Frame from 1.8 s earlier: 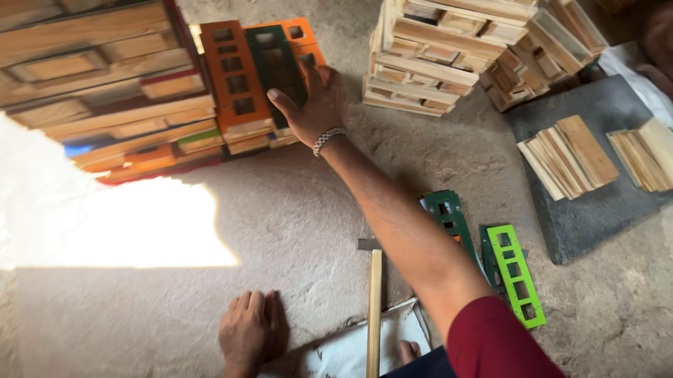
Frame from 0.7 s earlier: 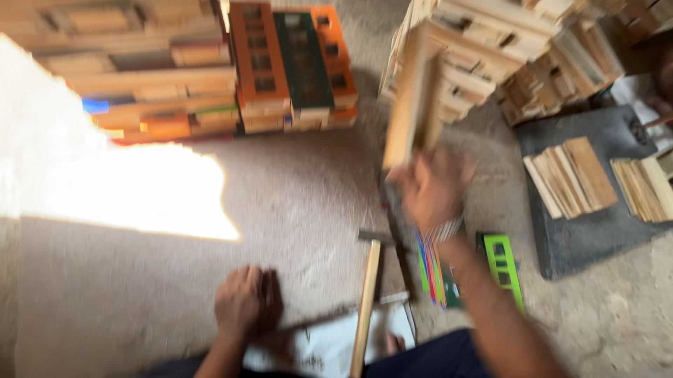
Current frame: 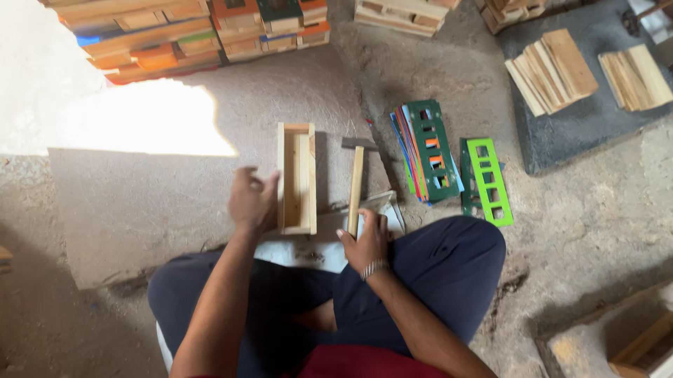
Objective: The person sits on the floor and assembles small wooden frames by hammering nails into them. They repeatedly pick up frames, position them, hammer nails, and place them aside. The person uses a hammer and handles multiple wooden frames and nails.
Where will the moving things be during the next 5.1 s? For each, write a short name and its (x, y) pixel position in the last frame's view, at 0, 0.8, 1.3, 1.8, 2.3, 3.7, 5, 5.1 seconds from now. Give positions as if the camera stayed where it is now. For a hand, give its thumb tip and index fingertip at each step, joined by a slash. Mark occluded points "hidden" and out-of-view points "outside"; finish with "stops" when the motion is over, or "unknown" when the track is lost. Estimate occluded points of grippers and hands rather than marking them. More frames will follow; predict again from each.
open wooden box frame: (297, 178) (241, 183) (246, 184) (243, 182) (271, 167) (253, 171) (254, 180) (250, 181)
hammer with wooden handle: (356, 184) (347, 211) (367, 145) (341, 214) (293, 215) (361, 196) stops
dark green panel with window cutouts: (432, 149) (432, 149) (432, 149) (432, 149) (432, 149) (432, 149) (246, 186) (238, 186)
left hand: (281, 169)/(258, 169) (237, 190)/(233, 164) (240, 188)/(239, 163) (234, 195)/(223, 161) (244, 197)/(228, 182) (242, 197)/(222, 185) (183, 201)/(194, 194) (189, 202)/(198, 195)
right hand: (341, 230)/(359, 210) (330, 233)/(336, 223) (339, 178)/(339, 178) (337, 249)/(345, 241) (314, 256)/(321, 236) (353, 202)/(367, 178) (301, 193)/(300, 182) (294, 195)/(293, 183)

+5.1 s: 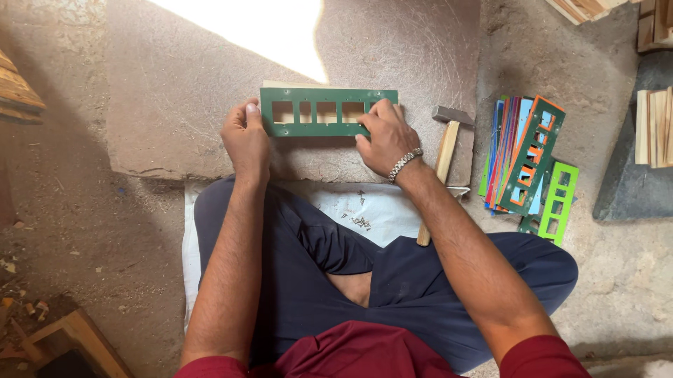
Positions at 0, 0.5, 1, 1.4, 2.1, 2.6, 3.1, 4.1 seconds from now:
hammer with wooden handle: (442, 168) (442, 168) (442, 168) (442, 168) (442, 168) (441, 169) (431, 163) (426, 169)
left hand: (248, 104)/(257, 99) (270, 113)/(263, 92) (274, 139)/(265, 68) (268, 141)/(263, 89) (292, 137)/(278, 120) (328, 202)/(326, 200) (336, 203)/(336, 199) (351, 88)/(353, 85)
right hand: (360, 140)/(363, 127) (368, 151)/(391, 102) (389, 148)/(375, 80) (393, 142)/(375, 80) (374, 140)/(410, 80) (400, 199)/(438, 164) (390, 188)/(428, 168) (393, 202)/(399, 186)

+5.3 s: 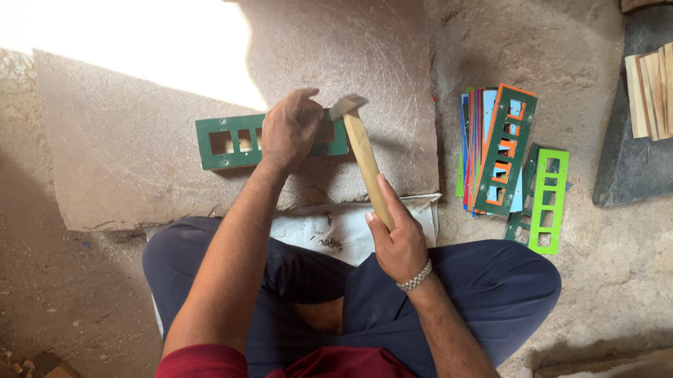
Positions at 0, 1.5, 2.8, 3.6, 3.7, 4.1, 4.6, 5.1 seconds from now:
open wooden box frame: (272, 144) (274, 141) (278, 138) (280, 136) (280, 136) (281, 133) (287, 134) (285, 139)
hammer with wooden handle: (367, 163) (364, 157) (347, 126) (359, 141) (351, 150) (394, 183) stops
dark green panel with window cutouts: (272, 139) (274, 137) (278, 135) (280, 133) (280, 133) (281, 129) (287, 130) (283, 136)
left hand: (319, 113)/(317, 93) (319, 114)/(301, 80) (304, 113)/(297, 80) (308, 110)/(300, 86) (309, 110)/(300, 86) (297, 101)/(289, 68) (234, 169)/(225, 95) (315, 196)/(302, 162)
right hand: (369, 215)/(384, 175) (371, 205)/(384, 167) (370, 190)/(384, 158) (374, 195)/(388, 161) (368, 198)/(376, 163) (390, 209)/(413, 172) (397, 198)/(411, 168) (391, 190)/(396, 165)

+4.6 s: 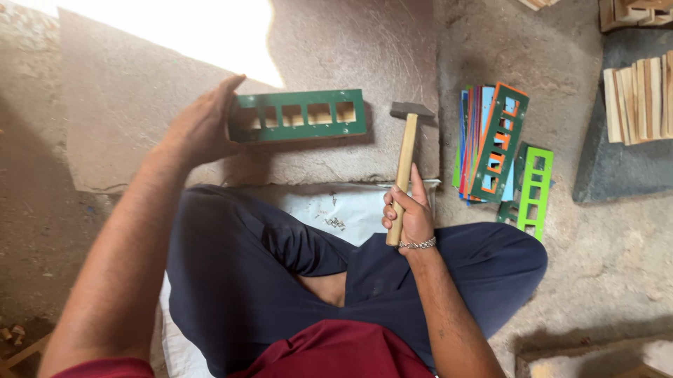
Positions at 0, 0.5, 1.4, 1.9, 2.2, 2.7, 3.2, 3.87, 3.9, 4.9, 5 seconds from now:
hammer with wooden handle: (404, 170) (398, 161) (401, 168) (410, 175) (414, 178) (357, 162) (316, 134) (317, 137) (316, 136) (389, 107) (307, 122)
left hand: (240, 151)/(238, 77) (318, 181)/(308, 148) (308, 165)/(314, 152) (247, 96)/(254, 92) (259, 95)/(259, 110) (270, 95)/(268, 107) (269, 99)/(249, 69) (269, 100)/(238, 65) (269, 100)/(238, 65) (254, 100)/(234, 69) (256, 97)/(237, 70)
right hand: (396, 188)/(409, 161) (390, 180)/(395, 158) (393, 185)/(395, 167) (404, 193)/(405, 171) (411, 193)/(413, 169) (361, 211)/(375, 171) (330, 184)/(330, 145) (330, 184)/(330, 145) (330, 185)/(330, 145) (335, 153)/(342, 103) (323, 166)/(324, 125)

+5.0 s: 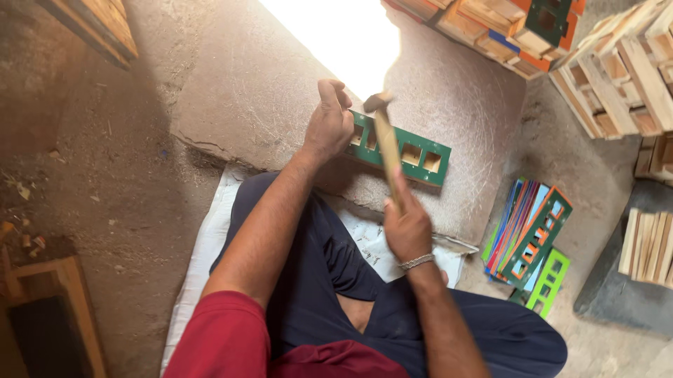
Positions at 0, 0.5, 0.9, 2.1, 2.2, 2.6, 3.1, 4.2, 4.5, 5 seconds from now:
open wooden box frame: (389, 150) (397, 150) (385, 111) (395, 136) (395, 135) (396, 136) (384, 149) stops
hammer with wooden handle: (388, 152) (445, 190) (465, 217) (471, 204) (482, 199) (455, 190) (429, 235) (440, 221) (442, 224) (413, 189)
dark green panel with window cutouts: (389, 146) (397, 146) (386, 108) hidden hidden hidden (384, 145) (380, 141) stops
left hand: (343, 111)/(339, 82) (369, 129)/(371, 92) (362, 154)/(344, 109) (362, 143)/(351, 124) (363, 150)/(351, 127) (367, 144)/(357, 121) (354, 171)/(358, 111) (346, 228)/(350, 214) (328, 217)/(326, 215) (349, 221)/(347, 220)
right hand: (386, 196)/(401, 160) (417, 237)/(452, 211) (436, 252)/(466, 230) (439, 250)/(473, 230) (440, 247)/(478, 233) (425, 233)/(461, 212) (409, 253)/(436, 231) (419, 235)/(444, 218) (424, 236)/(447, 220) (393, 225)/(421, 197)

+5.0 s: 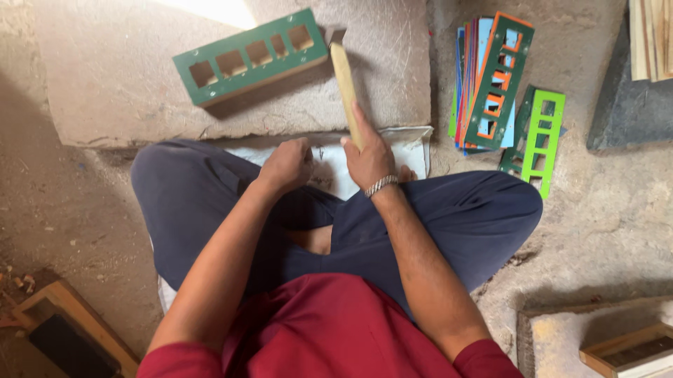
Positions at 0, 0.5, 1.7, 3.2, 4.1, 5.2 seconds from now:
open wooden box frame: (253, 63) (253, 63) (247, 74) (256, 76) (265, 75) (254, 66)
hammer with wooden handle: (348, 97) (360, 123) (360, 113) (352, 44) (339, 63) (380, 123)
dark green panel with window cutouts: (251, 57) (251, 57) (247, 70) (255, 73) (264, 72) (252, 60)
left hand: (309, 159)/(307, 159) (272, 40)/(275, 37) (296, 45)/(298, 45) (284, 42)/(266, 3) (282, 39)/(275, 10) (318, 149)/(312, 148)
right hand: (345, 143)/(361, 101) (347, 154)/(368, 119) (353, 164)/(373, 125) (360, 109)/(373, 65) (349, 121)/(357, 80) (376, 140)/(385, 116)

